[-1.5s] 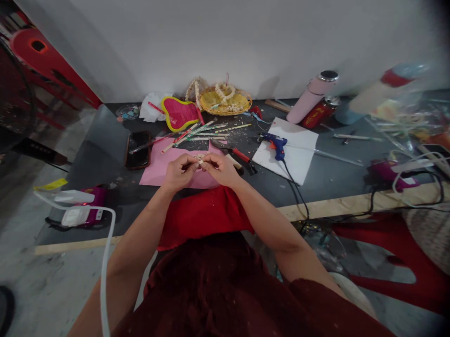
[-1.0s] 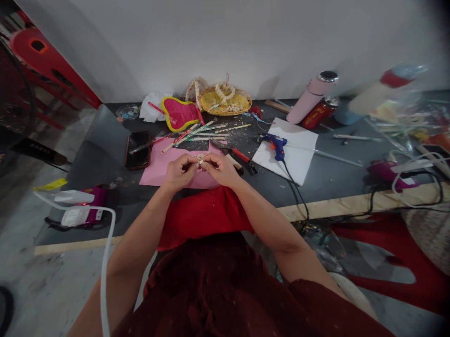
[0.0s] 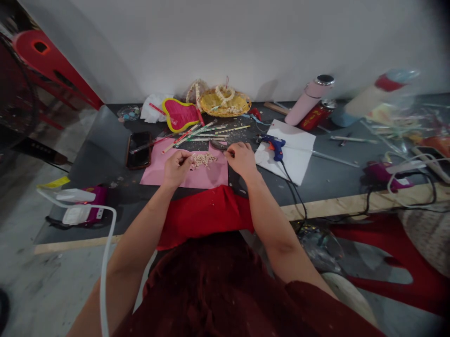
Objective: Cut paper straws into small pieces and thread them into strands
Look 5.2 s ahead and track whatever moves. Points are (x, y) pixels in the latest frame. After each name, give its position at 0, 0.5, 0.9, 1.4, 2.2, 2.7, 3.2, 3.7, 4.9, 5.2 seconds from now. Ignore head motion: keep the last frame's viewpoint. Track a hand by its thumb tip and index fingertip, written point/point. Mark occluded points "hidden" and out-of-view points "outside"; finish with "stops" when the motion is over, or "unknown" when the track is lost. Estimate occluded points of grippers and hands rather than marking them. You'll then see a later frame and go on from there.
red and black pruning shears: (225, 150) (230, 156) (235, 150) (224, 147) (211, 156) stops
left hand: (193, 158)/(193, 158) (193, 158)/(192, 158) (192, 156)/(191, 156) (183, 149)/(182, 154) (191, 154)/(186, 156) (192, 157)/(187, 159) (192, 156)/(187, 159) (192, 157)/(188, 160) (192, 157)/(189, 161) (191, 160)/(186, 164)
right hand: (227, 152)/(227, 152) (229, 155)/(231, 157) (228, 144)/(234, 149) (225, 155)/(217, 145) (215, 166)/(209, 158) (213, 165)/(212, 146) stops

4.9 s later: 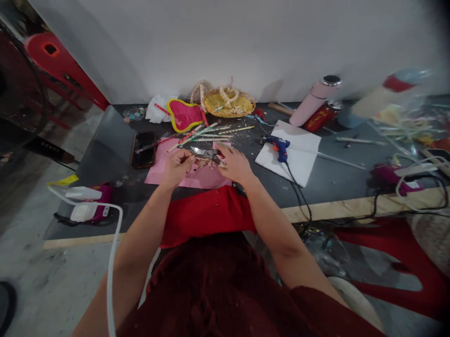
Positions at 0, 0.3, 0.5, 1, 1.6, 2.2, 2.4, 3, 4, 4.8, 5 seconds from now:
left hand: (197, 157)/(193, 161) (196, 160)/(191, 164) (196, 162)/(190, 165) (192, 165)/(192, 167) (191, 160)/(188, 163) (195, 157)/(199, 164) (195, 158)/(197, 166) (193, 155)/(197, 159) (196, 156)/(198, 162) stops

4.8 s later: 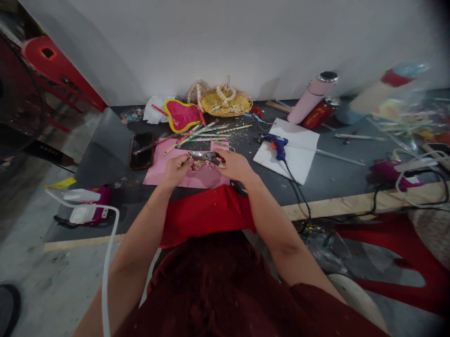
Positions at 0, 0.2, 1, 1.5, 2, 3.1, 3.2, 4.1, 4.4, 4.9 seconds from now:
left hand: (194, 159)/(196, 168) (193, 158)/(195, 166) (193, 156)/(195, 166) (190, 154)/(194, 159) (188, 154)/(193, 158) (189, 155)/(193, 162) (188, 155)/(192, 162) (189, 155)/(194, 163) (189, 155)/(194, 163) (188, 155)/(193, 160)

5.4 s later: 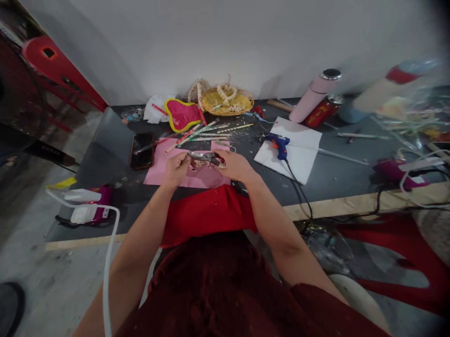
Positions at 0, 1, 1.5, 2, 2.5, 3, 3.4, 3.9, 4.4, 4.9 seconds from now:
left hand: (192, 155)/(197, 165) (191, 156)/(191, 167) (189, 154)/(190, 163) (189, 153)/(193, 158) (191, 155)/(195, 157) (193, 159)/(196, 160) (194, 161)/(196, 159) (180, 189)/(185, 183) (108, 228)/(105, 225) (133, 213)/(135, 212)
right hand: (216, 166)/(213, 151) (214, 167)/(212, 150) (212, 165)/(210, 152) (213, 159)/(216, 145) (215, 161)/(219, 145) (218, 161)/(225, 144) (218, 160)/(223, 149) (223, 151)/(221, 149) (220, 154)/(217, 152) (220, 153)/(216, 150)

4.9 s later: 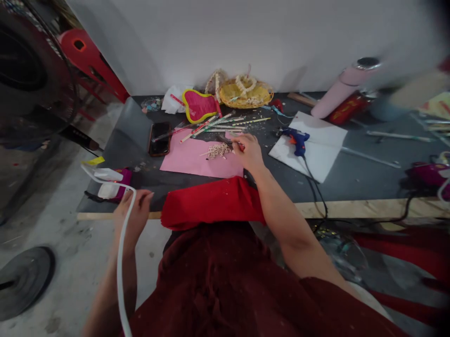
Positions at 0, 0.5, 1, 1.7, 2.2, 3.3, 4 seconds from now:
left hand: (151, 194)/(152, 194) (210, 152)/(213, 153) (208, 152)/(208, 152) (210, 149)/(214, 147) (212, 152)/(219, 147) (215, 152)/(218, 151) (215, 153)/(218, 151)
right hand: (235, 144)/(230, 142) (232, 148)/(226, 147) (225, 157)/(225, 155) (227, 148)/(223, 148) (223, 149)/(223, 145) (220, 152)/(217, 150) (221, 152)/(218, 152)

